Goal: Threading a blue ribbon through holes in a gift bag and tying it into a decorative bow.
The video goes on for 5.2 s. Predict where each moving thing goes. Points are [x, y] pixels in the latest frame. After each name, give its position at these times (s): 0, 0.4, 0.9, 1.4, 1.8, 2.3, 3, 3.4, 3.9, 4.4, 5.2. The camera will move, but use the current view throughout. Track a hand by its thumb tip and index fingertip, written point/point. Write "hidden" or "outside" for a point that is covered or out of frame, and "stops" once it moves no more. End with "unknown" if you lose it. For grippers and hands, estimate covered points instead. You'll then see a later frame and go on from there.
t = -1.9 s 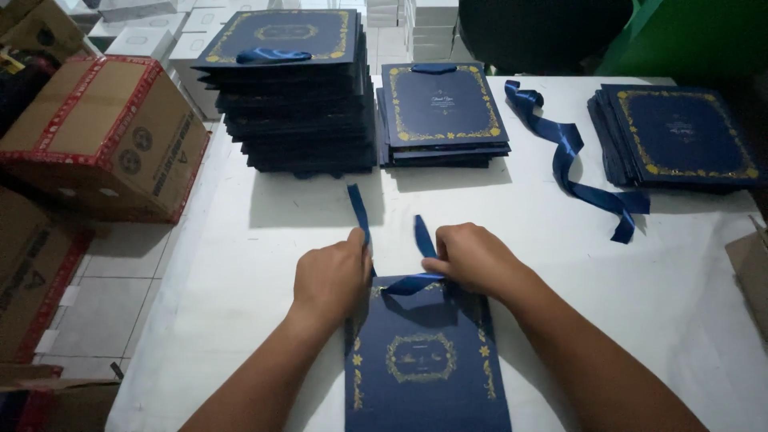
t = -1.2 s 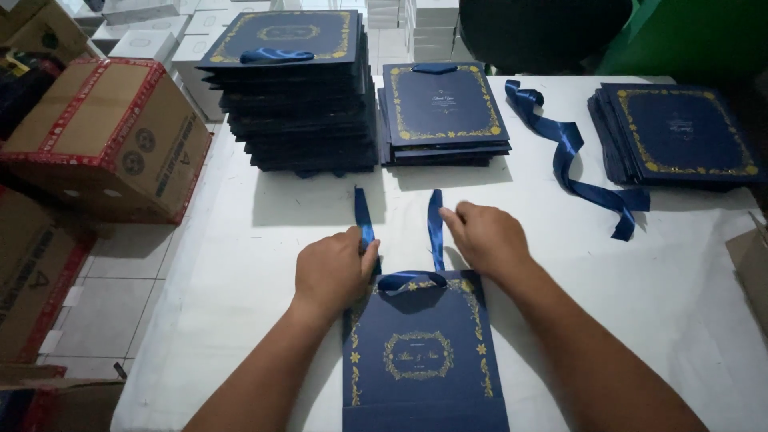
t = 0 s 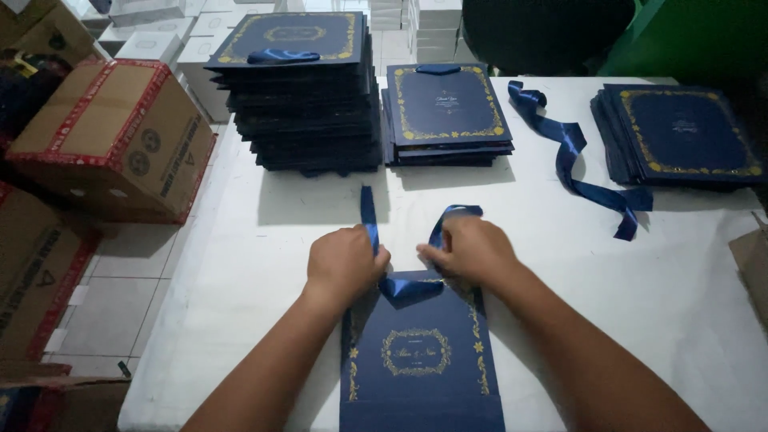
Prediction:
blue satin ribbon: [410, 287] [412, 285] [415, 281] [426, 244] [421, 235] [422, 230] [411, 227] [412, 229] [421, 229] [417, 242] [413, 240]
left hand: [381, 248]/[360, 253] [378, 243]/[373, 237] [383, 195]/[368, 202] [383, 195]/[376, 191] [396, 185]/[400, 178] [424, 194]/[420, 185] [403, 191]/[401, 182] [403, 196]/[403, 186] [385, 189]/[397, 184] [401, 226]/[406, 201] [414, 214]/[414, 211]
right hand: [420, 253]/[450, 257] [425, 248]/[432, 249] [450, 214]/[455, 217] [406, 205]/[418, 191] [418, 196]/[413, 187] [422, 200]/[428, 189] [408, 204]/[406, 189] [403, 213]/[401, 203] [411, 205]/[405, 201] [402, 219]/[403, 218] [399, 214]/[401, 214]

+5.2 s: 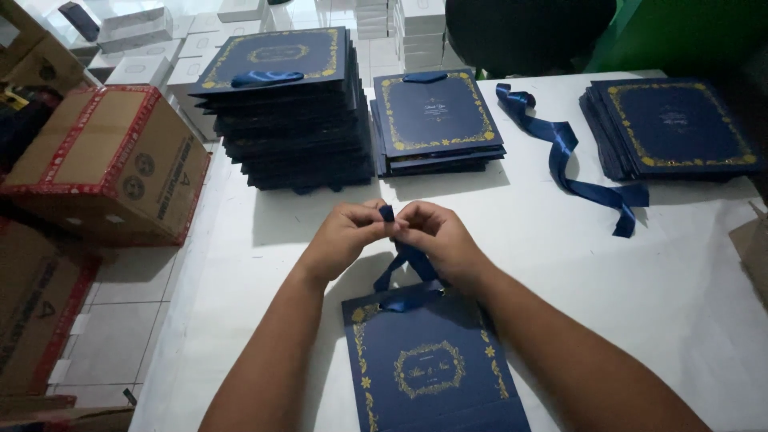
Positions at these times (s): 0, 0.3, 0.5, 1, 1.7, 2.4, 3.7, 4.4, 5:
navy gift bag with gold trim: [430, 367] [430, 367] [427, 362] [422, 339] [424, 305] [416, 317] [422, 318] [423, 317] [429, 306]
blue satin ribbon: [407, 256] [397, 250] [393, 249] [390, 228] [390, 228] [393, 233] [393, 229] [400, 233] [403, 231]
left hand: [406, 229]/[406, 225] [398, 206]/[397, 211] [389, 195]/[395, 199] [372, 187]/[376, 190] [385, 229]/[386, 236] [385, 246]/[386, 210] [385, 238]/[394, 183] [388, 231]/[394, 180] [396, 218]/[375, 186]
right hand: [390, 230]/[393, 230] [392, 232]/[403, 214] [397, 230]/[401, 222] [402, 236]/[393, 249] [390, 236]/[395, 243] [392, 240]/[397, 248] [406, 230]/[396, 236] [404, 225]/[406, 188] [408, 220]/[400, 215]

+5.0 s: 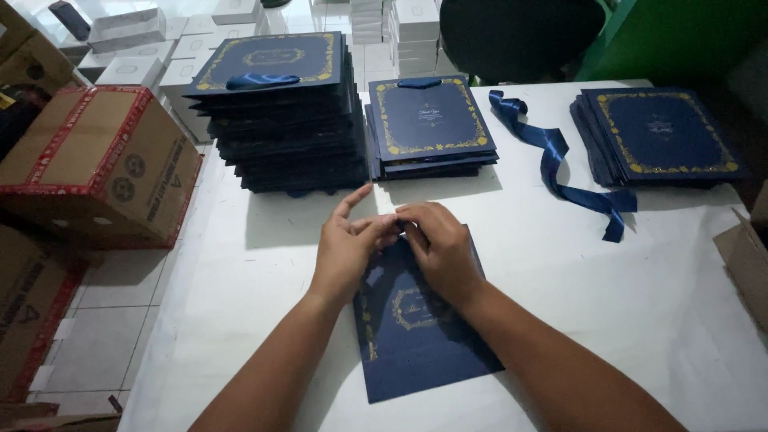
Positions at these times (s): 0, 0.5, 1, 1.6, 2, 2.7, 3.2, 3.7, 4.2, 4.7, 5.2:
navy gift bag with gold trim: [424, 308] [418, 316] [420, 321] [427, 322] [425, 326] stops
blue satin ribbon: [398, 233] [399, 236] [395, 236] [392, 237] [392, 238] [399, 230] [404, 228] [405, 237] [404, 229] [403, 231] [411, 246]
left hand: [391, 221]/[371, 188] [396, 230]/[397, 217] [388, 219]/[392, 216] [385, 214]/[388, 210] [387, 224]/[400, 188] [394, 222]/[408, 223] [397, 225]/[410, 226] [400, 227]/[411, 227] [398, 226]/[409, 227] [400, 228]/[411, 232] [404, 233]/[415, 237]
right hand: [404, 223]/[396, 217] [403, 229]/[402, 222] [402, 223]/[399, 217] [397, 222]/[391, 223] [396, 222]/[397, 219] [407, 211]/[402, 215] [389, 237]/[397, 209] [406, 221]/[410, 215] [419, 215]/[416, 207] [421, 210]/[417, 212] [405, 232]/[403, 210]

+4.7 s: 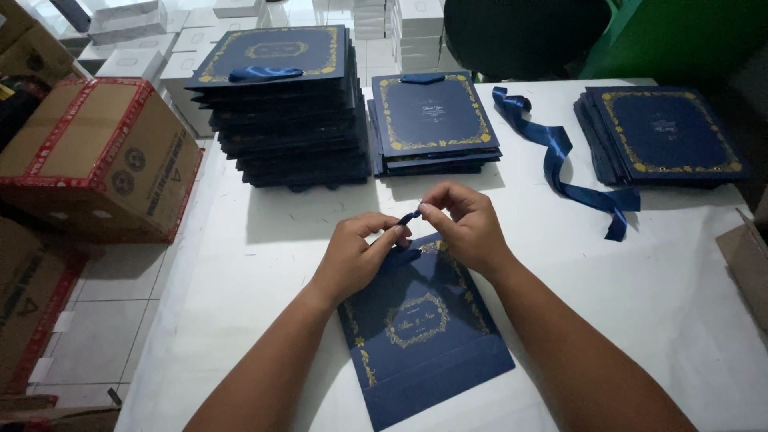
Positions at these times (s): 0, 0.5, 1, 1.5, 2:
navy gift bag with gold trim: [420, 324] [420, 325] [426, 323] [465, 339] [489, 402]
blue satin ribbon: [404, 228] [413, 242] [411, 234] [520, 237] [475, 409]
left hand: [402, 224]/[413, 229] [406, 230]/[417, 234] [399, 221]/[393, 230] [419, 313]/[424, 295] outside
right hand: [423, 207]/[419, 208] [407, 228]/[405, 206] [418, 206]/[420, 200] [526, 186]/[568, 155] outside/[480, 390]

